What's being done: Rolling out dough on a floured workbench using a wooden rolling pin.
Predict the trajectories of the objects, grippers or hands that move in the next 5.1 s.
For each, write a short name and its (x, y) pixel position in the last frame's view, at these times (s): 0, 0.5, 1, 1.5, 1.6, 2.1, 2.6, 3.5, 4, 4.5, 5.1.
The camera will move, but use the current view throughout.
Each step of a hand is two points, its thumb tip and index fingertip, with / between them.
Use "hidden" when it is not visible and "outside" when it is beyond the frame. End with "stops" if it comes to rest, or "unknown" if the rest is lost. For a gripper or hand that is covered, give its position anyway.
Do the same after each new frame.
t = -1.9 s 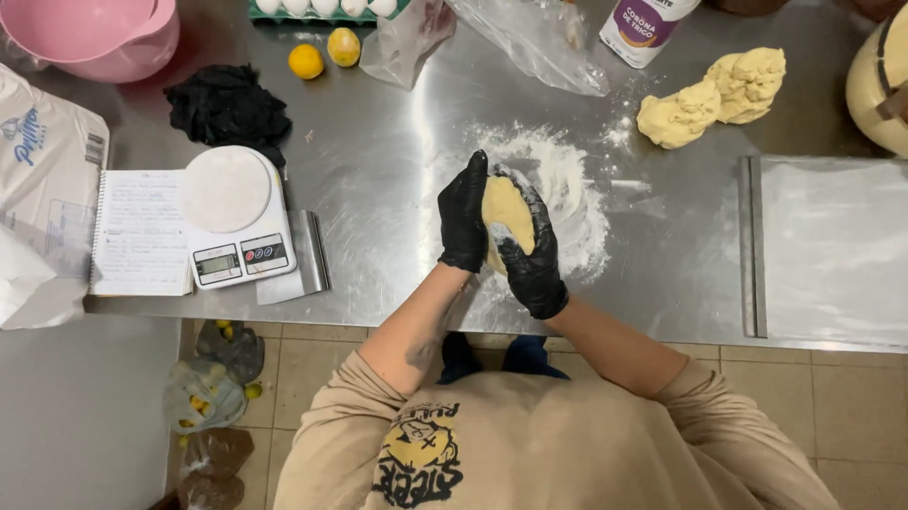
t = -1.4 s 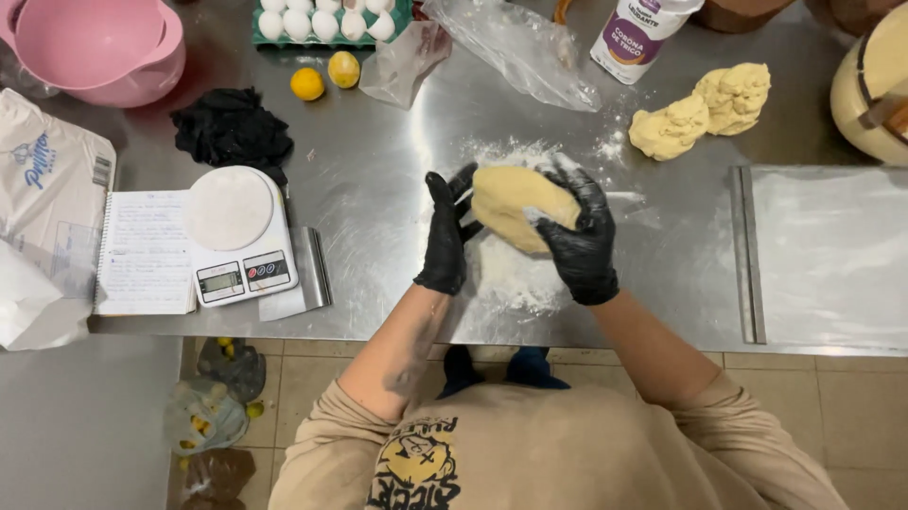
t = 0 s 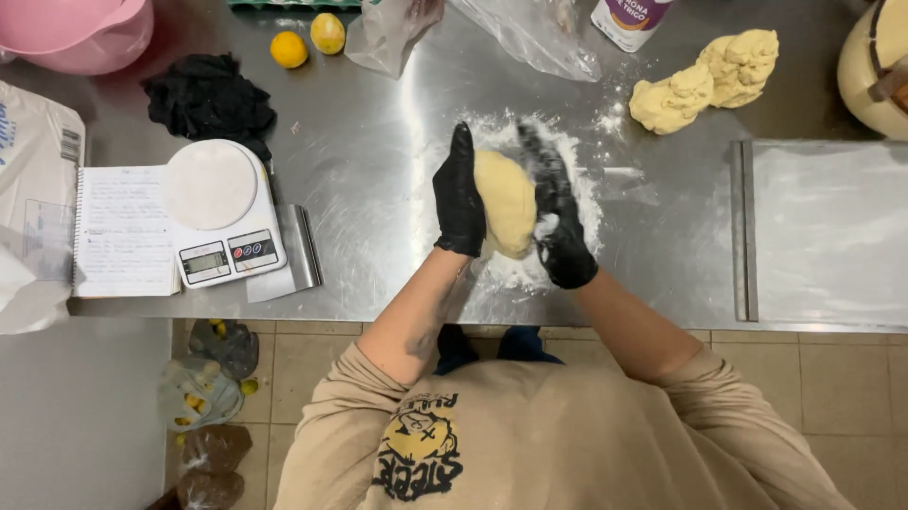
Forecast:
smooth round piece of dough: (505, 203) (504, 200) (495, 196) (506, 222) (507, 223) (504, 230) (513, 245) (513, 206) (506, 197) (514, 234) (521, 206)
left hand: (460, 146)/(479, 138) (467, 175)/(481, 143) (428, 156)/(469, 153) (458, 180)/(501, 175) (465, 188)/(500, 182) (460, 194)/(517, 189) (451, 192)/(517, 185) (472, 188)/(478, 159) (470, 175)/(469, 164) (486, 187)/(497, 190) (460, 180)/(494, 177)
right hand: (508, 222)/(522, 155) (504, 215)/(531, 147) (531, 221)/(542, 155) (542, 191)/(526, 156) (539, 198)/(521, 167) (497, 224)/(512, 182) (506, 212)/(494, 179) (522, 175)/(523, 157) (542, 167)/(536, 131) (505, 224)/(517, 185) (540, 223)/(554, 174)

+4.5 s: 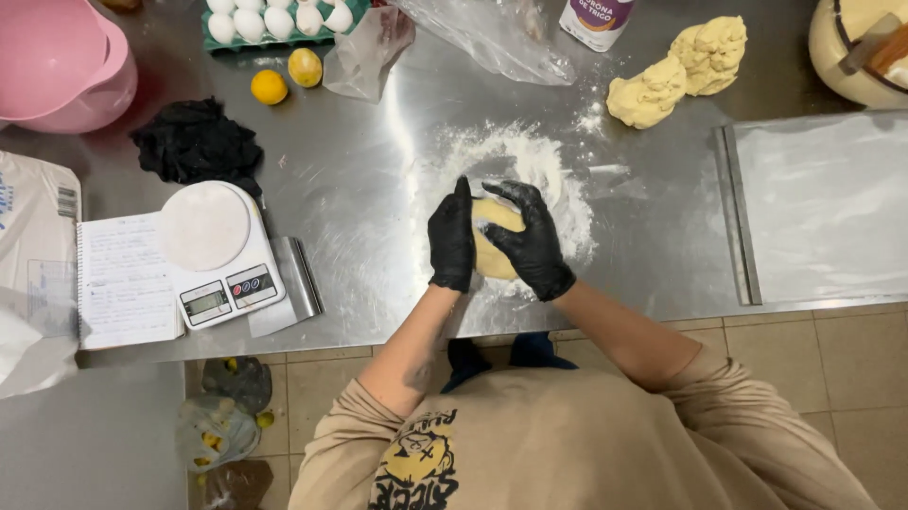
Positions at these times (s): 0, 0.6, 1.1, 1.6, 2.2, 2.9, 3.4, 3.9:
smooth round piece of dough: (498, 238) (502, 210) (506, 234) (510, 246) (498, 216) (488, 228) stops
left hand: (466, 194)/(478, 196) (439, 190)/(473, 184) (460, 210)/(508, 207) (475, 214)/(505, 213) (545, 232)/(534, 186) (444, 201)/(428, 173) (437, 227)/(433, 206) (465, 251)/(450, 210)
right hand: (487, 229)/(495, 190) (522, 225)/(531, 176) (504, 237)/(520, 189) (535, 226)/(534, 188) (631, 56)/(627, 32) unknown

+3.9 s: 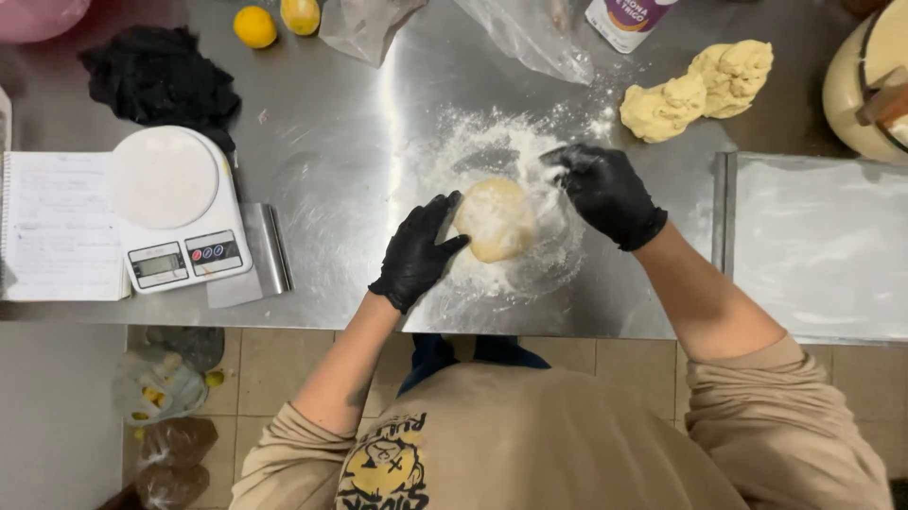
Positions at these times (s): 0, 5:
right hand: (566, 174)/(545, 157) outside

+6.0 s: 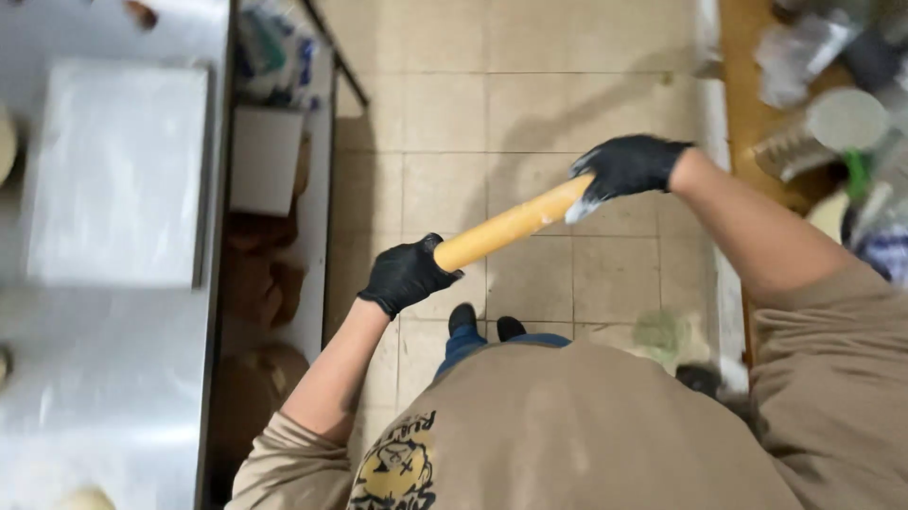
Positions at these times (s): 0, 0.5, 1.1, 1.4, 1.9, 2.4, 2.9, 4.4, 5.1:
wooden rolling pin: (514, 224) (352, 259) (340, 462) outside outside outside outside outside outside
left hand: (461, 272)/(443, 253) (397, 351)/(383, 324) outside outside outside outside outside outside outside
right hand: (576, 213)/(577, 192) (375, 315)/(342, 305) (320, 420)/(341, 395) outside/(319, 507) (11, 428)/outside outside (87, 481)/(93, 476) outside outside

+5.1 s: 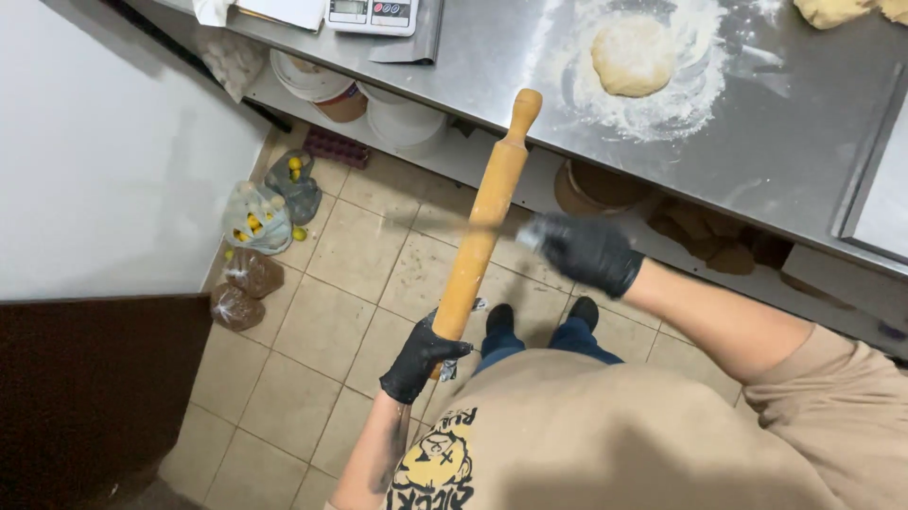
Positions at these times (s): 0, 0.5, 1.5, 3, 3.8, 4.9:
wooden rolling pin: (480, 239) (457, 232) (452, 235) (445, 206) (447, 210) (434, 220)
long metal spatula knife: (485, 228) (474, 264) (453, 219) (455, 154) (471, 122) (449, 148)
left hand: (470, 347)/(468, 307) (441, 348)/(454, 324) (436, 350)/(451, 332) (440, 310)/(416, 289) (408, 310)/(398, 279) (421, 346)/(443, 335)
right hand: (540, 255)/(530, 250) (528, 226)/(526, 218) (508, 214)/(499, 196) (495, 205)/(490, 197) (501, 192)/(512, 191) (499, 199)/(482, 187)

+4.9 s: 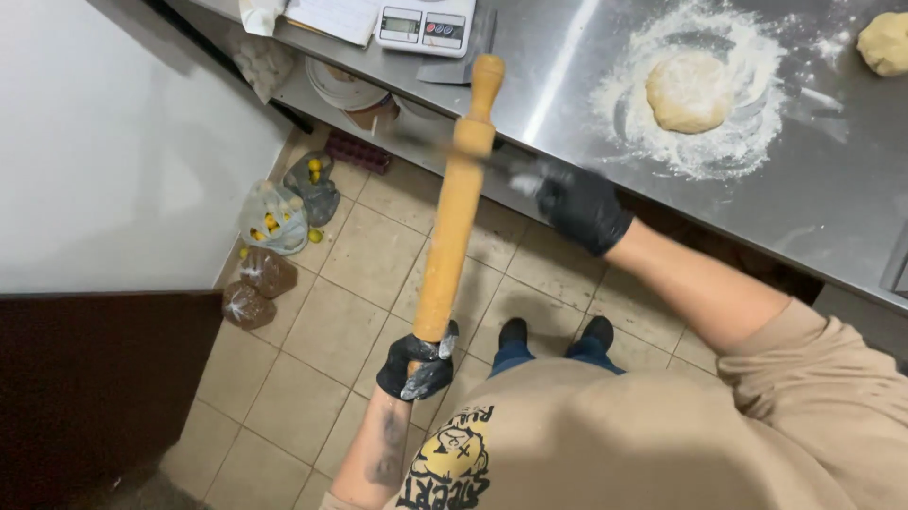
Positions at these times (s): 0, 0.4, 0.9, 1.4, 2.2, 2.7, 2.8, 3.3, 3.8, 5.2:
wooden rolling pin: (453, 229) (426, 238) (409, 185) (498, 61) (654, 73) (669, 75) (670, 65) (667, 68) (663, 90) (659, 63)
long metal spatula knife: (485, 160) (461, 175) (634, 147) outside outside stops
left hand: (433, 355)/(454, 345) (416, 374)/(430, 379) (438, 297)/(439, 297) (522, 182)/(513, 187) (570, 79)/(571, 57) (624, 32)/outside (633, 7)/outside (638, 18)/outside (618, 85)/(605, 13) (627, 25)/outside
right hand: (522, 213)/(506, 200) (496, 211)/(485, 205) (626, 195)/(618, 179) outside (739, 112)/(742, 64) (744, 100)/(761, 61) (746, 78)/(769, 41) (727, 95)/(766, 55) (704, 140)/(754, 102) (713, 79)/(752, 41)

